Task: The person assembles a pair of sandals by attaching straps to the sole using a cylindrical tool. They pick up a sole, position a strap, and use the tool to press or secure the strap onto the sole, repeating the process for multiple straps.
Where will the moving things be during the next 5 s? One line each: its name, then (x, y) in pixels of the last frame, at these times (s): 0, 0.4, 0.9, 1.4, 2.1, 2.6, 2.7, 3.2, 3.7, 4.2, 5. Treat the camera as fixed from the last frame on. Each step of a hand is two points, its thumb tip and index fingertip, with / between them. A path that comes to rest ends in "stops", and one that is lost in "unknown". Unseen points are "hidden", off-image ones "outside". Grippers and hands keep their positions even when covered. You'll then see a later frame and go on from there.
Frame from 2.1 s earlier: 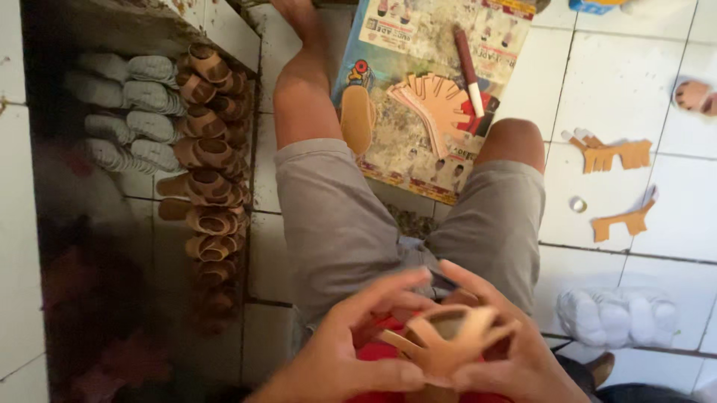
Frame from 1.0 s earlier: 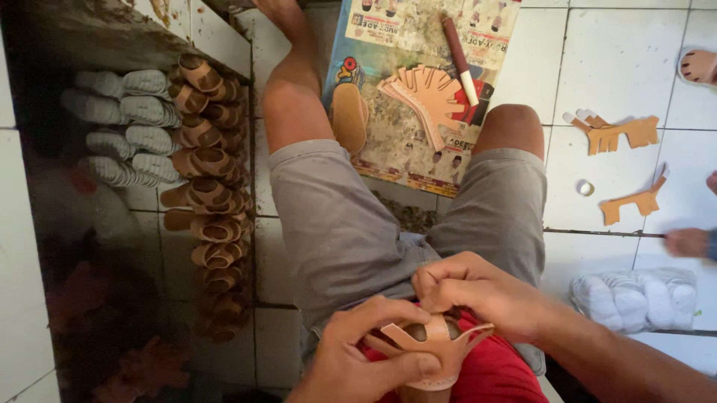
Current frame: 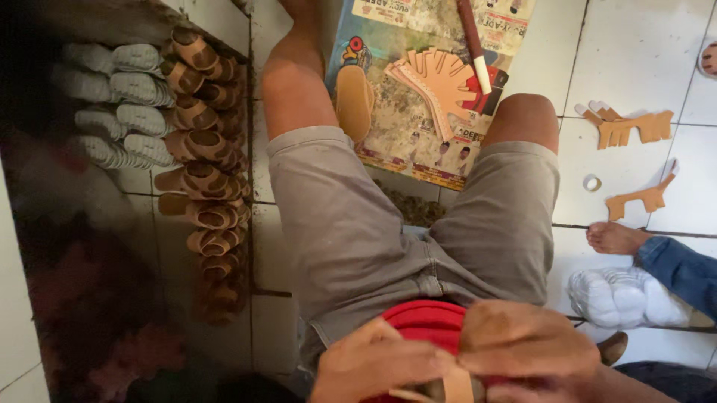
tan sandal on a shoe last: (455, 384) (428, 399) (397, 362) (399, 368) (417, 348) (419, 348) (422, 352) (435, 370) (444, 385) (447, 346) (479, 356)
left hand: (429, 390)/(438, 360) outside (372, 376)/(373, 324) (375, 384)/(382, 330) (407, 353)/(408, 308) (408, 358)/(410, 313) (411, 363)/(411, 316) (416, 391)/(417, 334) (420, 402)/(428, 360) (445, 352)/(417, 281) (442, 344)/(502, 291)
right hand: (494, 394)/(471, 361) outside (459, 350)/(416, 309) (420, 335)/(414, 330) (469, 324)/(444, 292) (458, 309)/(454, 312) (451, 309)/(451, 315) (459, 334)/(457, 344) (463, 377)/(442, 345) (495, 351)/(479, 279) (512, 325)/(494, 302)

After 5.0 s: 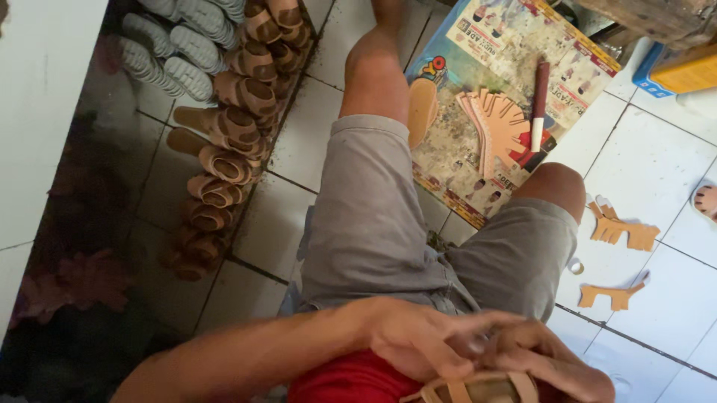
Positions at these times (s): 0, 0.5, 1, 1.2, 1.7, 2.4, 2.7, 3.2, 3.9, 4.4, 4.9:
tan sandal on a shoe last: (479, 391) (466, 373) (460, 396) (489, 398) (439, 288) (480, 213) (481, 204) stops
tan leather heel strap: (622, 229) (622, 229) (622, 229) (622, 229) (622, 229) (622, 229) (628, 243) (589, 249) (492, 206) (460, 231) (439, 241)
left hand: (460, 367)/(517, 336) (455, 361)/(456, 352) (447, 378)/(462, 348) (448, 382)/(482, 346) (406, 273)/(408, 231) (471, 235)/(498, 212) (542, 297)/(563, 284) (566, 280)/(573, 274) (535, 181)/(547, 189) (477, 247)/(477, 249) (453, 258)/(450, 263)
right hand: (508, 372)/(493, 346) (486, 387)/(488, 302) outside/(512, 324) outside/(504, 325) (500, 321)/(524, 267) (620, 269)/(625, 265) (634, 230)/(655, 218) (624, 224)/(624, 224) (579, 250)/(574, 240) (522, 266)/(552, 230) (486, 266)/(513, 228)

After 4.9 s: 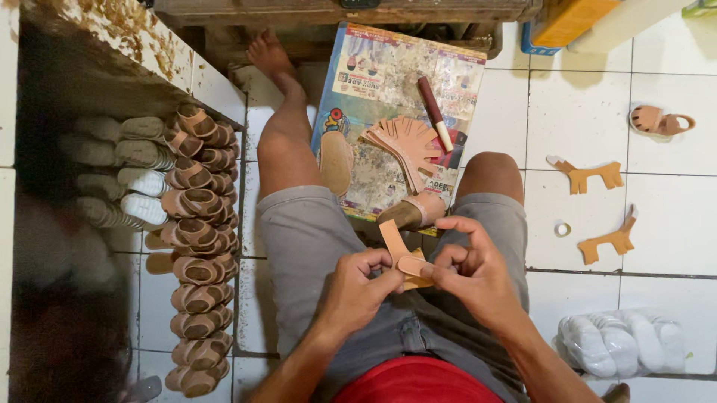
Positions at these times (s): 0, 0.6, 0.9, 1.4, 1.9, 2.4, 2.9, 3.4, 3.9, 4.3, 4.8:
tan sandal on a shoe last: (417, 210) (417, 210) (425, 209) (411, 210) (371, 216) (376, 225) (369, 244) (369, 241) (365, 245) (365, 255) (396, 188)
tan leather heel strap: (406, 260) (398, 231) (488, 217) (466, 226) (396, 234) (403, 237) (398, 250) (397, 242) (393, 246) (395, 255) (415, 214)
left hand: (399, 274)/(400, 280) (394, 239)/(409, 238) (435, 214)/(431, 194) (432, 212)/(413, 194) (366, 232)/(366, 198) (386, 233)/(373, 207) (389, 272)/(369, 226) (378, 251)/(368, 220) (379, 261)/(366, 230) (380, 281)/(368, 242) (408, 223)/(392, 211)
right hand: (429, 270)/(440, 226) (426, 277)/(437, 249) (493, 237)/(483, 235) (482, 241)/(479, 234) (404, 259)/(415, 216) (408, 256)/(420, 216) (401, 285)/(414, 247) (396, 278)/(408, 235) (399, 284)/(408, 244) (402, 296)/(408, 259) (442, 215)/(426, 193)

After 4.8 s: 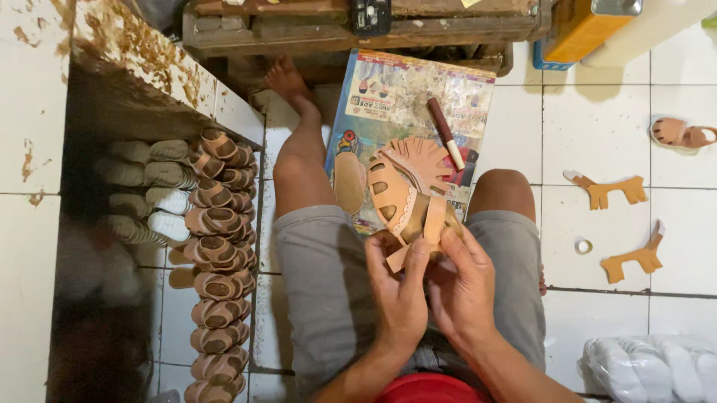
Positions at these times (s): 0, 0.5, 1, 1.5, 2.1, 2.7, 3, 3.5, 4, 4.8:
tan sandal on a shoe last: (408, 208) (414, 202) (307, 260) (320, 251) (314, 258) (328, 275) (332, 282) (344, 277) (357, 244) (365, 253)
tan leather heel strap: (428, 233) (420, 239) (312, 264) (318, 254) (313, 262) (316, 293) (315, 299) (326, 290) (359, 268) (363, 269)
left hand: (419, 246)/(403, 233) (408, 249)/(393, 241) (314, 267)/(302, 256) (316, 252)/(306, 246) (323, 263)/(307, 260) (325, 303)/(317, 282) (325, 312)/(311, 298) (329, 310)/(311, 293) (310, 287)/(347, 270) (331, 276)/(376, 265)
right hand: (453, 237)/(437, 215) (442, 247)/(435, 242) (321, 259)/(313, 246) (322, 221)/(317, 226) (318, 251)/(319, 241) (334, 301)/(335, 256) (330, 295)/(316, 252) (340, 258)/(328, 239) (338, 204)/(340, 213) (340, 218)/(366, 211)

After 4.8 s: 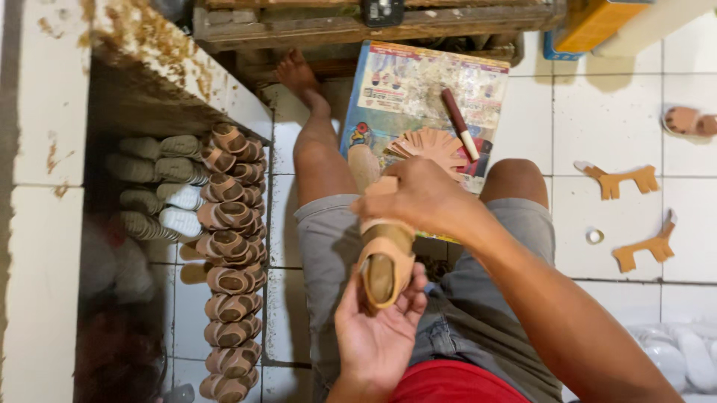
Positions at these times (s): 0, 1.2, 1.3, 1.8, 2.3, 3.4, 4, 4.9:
tan sandal on a shoe last: (385, 244) (345, 243) (345, 246) (339, 254) (398, 211) (396, 229) (381, 230) (324, 209)
tan leather heel strap: (384, 260) (335, 255) (337, 257) (339, 263) (395, 243) (403, 263) (384, 261) (330, 234)
left hand: (352, 268)/(397, 256) (339, 269)/(320, 264) (338, 270)/(322, 264) (345, 270)/(333, 250) (398, 274)/(346, 236) (373, 275)/(360, 207) (379, 262)/(352, 206) (301, 199)/(310, 181)
right hand: (362, 208)/(386, 202) (333, 227)/(328, 221) (339, 233)/(331, 226) (371, 260)/(347, 247) (392, 263)/(394, 205) (405, 284)/(398, 212) (394, 262)/(383, 217) (350, 185)/(335, 156)

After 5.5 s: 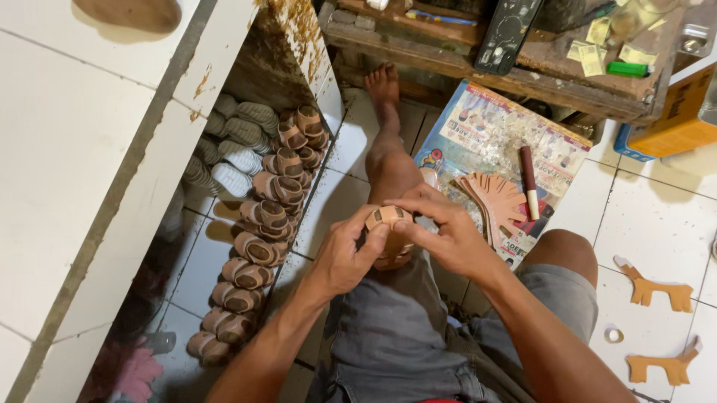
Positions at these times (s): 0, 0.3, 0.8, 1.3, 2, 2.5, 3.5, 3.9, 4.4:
tan sandal on a shoe last: (389, 233) (392, 238) (409, 249) (420, 250) (395, 233) (401, 208) (414, 211) (413, 211) (404, 217)
tan leather heel strap: (390, 261) (397, 250) (409, 231) (419, 226) (384, 198) (396, 237) (402, 250) (402, 249) (398, 245)
maroon cylindrical tool with white tip: (529, 181) (529, 181) (529, 181) (528, 180) (515, 190) (441, 217) (418, 236) (418, 232) (429, 252)
left hand: (383, 231)/(388, 218) (395, 243)/(389, 218) (372, 221)/(421, 208) (404, 233)/(400, 204) (376, 215)/(404, 201) (406, 181)/(412, 180) (419, 195)/(421, 183) (418, 195)/(421, 185) (406, 195)/(408, 184)
right hand: (401, 229)/(389, 206) (402, 244)/(398, 224) (499, 267)/(514, 235) (530, 200)/(544, 187) (529, 193)/(509, 199) (457, 237)/(445, 220) (446, 255)/(442, 232) (441, 254)/(437, 232) (441, 264)/(439, 241)

